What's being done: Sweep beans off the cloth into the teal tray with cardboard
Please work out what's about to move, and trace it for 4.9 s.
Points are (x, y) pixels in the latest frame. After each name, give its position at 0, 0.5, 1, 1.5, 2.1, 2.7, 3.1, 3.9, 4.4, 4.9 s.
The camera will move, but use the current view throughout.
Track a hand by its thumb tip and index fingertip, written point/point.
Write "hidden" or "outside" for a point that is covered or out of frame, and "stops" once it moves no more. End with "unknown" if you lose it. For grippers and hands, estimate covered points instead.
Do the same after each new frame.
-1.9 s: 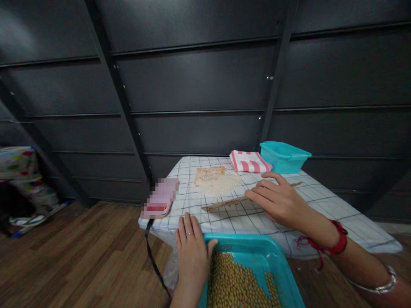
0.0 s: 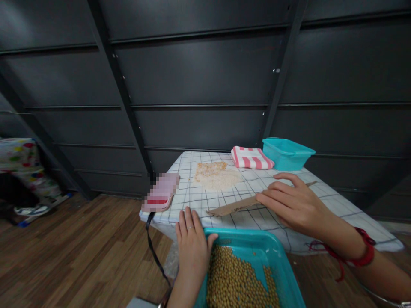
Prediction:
brown cardboard strip: (256, 201) (277, 191) (282, 202) (288, 206) (284, 222) (287, 217) (267, 209) (266, 212) (243, 186) (258, 160)
right hand: (268, 198)/(258, 200) (295, 188)/(276, 189) (295, 197)/(278, 197) (297, 203)/(282, 200) (300, 222)/(284, 226) (308, 216)/(289, 217) (277, 208)/(266, 208) (282, 213)/(267, 215) (243, 187)/(238, 187) (261, 154)/(253, 153)

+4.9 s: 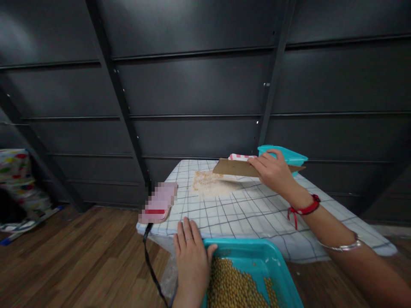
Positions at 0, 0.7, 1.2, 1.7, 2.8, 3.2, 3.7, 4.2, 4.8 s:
brown cardboard strip: (253, 169) (245, 171) (240, 171) (238, 172) (242, 175) (240, 181) (235, 187) (232, 186) (243, 188)
right hand: (255, 163)/(248, 162) (251, 166)/(240, 166) (243, 168)/(234, 169) (238, 169)/(231, 171) (250, 170)/(239, 170) (250, 174)/(238, 175) (243, 179)/(232, 182) (238, 181)/(228, 182) (251, 185)/(240, 189)

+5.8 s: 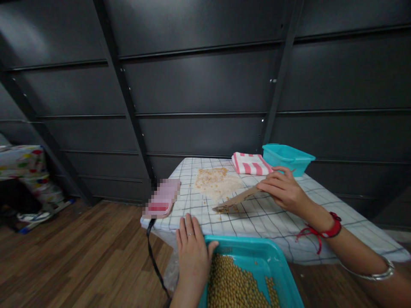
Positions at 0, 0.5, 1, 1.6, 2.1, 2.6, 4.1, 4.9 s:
brown cardboard strip: (249, 193) (254, 195) (259, 200) (261, 195) (262, 195) (265, 194) (269, 221) (270, 240)
left hand: (213, 236)/(195, 218) (212, 236)/(195, 219) (212, 236)/(195, 218) (212, 236)/(195, 218) (212, 236)/(195, 218) (212, 237)/(195, 217) (212, 236)/(194, 218) (204, 239)/(195, 219)
right hand: (268, 185)/(256, 189) (272, 189)/(261, 190) (279, 193)/(268, 195) (281, 192)/(268, 192) (284, 192)/(269, 192) (287, 192)/(271, 192) (277, 218)/(263, 222) (297, 240)/(281, 255)

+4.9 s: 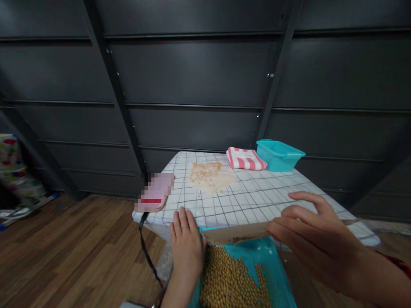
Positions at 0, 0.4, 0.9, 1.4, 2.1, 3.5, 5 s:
brown cardboard strip: (266, 230) (284, 202) (305, 215) (308, 218) (264, 183) (284, 224) (226, 186)
left hand: (198, 231)/(189, 211) (208, 227)/(190, 212) (211, 227)/(193, 211) (210, 228)/(193, 212) (209, 229)/(191, 212) (208, 229)/(190, 211) (205, 230)/(187, 211)
right hand: (293, 229)/(276, 243) (303, 196)/(284, 198) (322, 208)/(299, 209) (335, 219)/(310, 220) (275, 179)/(263, 180) (324, 218)/(301, 222) (228, 182)/(221, 184)

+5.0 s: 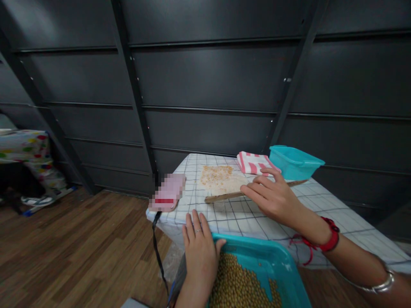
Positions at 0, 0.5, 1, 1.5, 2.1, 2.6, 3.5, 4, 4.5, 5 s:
brown cardboard strip: (247, 193) (257, 206) (280, 226) (272, 181) (244, 163) (252, 166) (252, 173) (253, 173) (261, 180) (266, 185)
right hand: (250, 189)/(241, 190) (267, 205)/(255, 204) (313, 215)/(294, 219) (277, 176)/(268, 175) (244, 158)/(238, 158) (257, 161)/(246, 161) (259, 166)/(249, 166) (260, 167)/(248, 168) (271, 172)/(256, 173) (280, 178)/(264, 179)

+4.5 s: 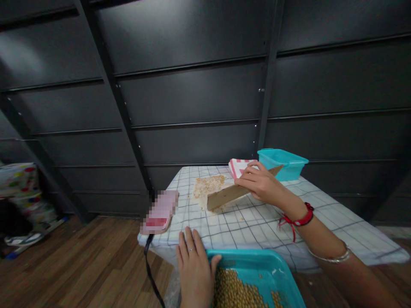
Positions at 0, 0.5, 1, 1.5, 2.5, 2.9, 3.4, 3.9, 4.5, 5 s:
brown cardboard strip: (239, 191) (243, 195) (243, 199) (244, 201) (251, 206) (256, 211) (268, 203) (267, 209) (264, 211) (268, 212)
right hand: (247, 182)/(234, 185) (255, 187)/(241, 190) (256, 189)/(243, 193) (256, 193)/(244, 195) (267, 196)/(256, 199) (272, 200)/(259, 203) (280, 197)/(263, 198) (283, 202)/(266, 203) (281, 202)/(266, 205) (284, 202)/(271, 204)

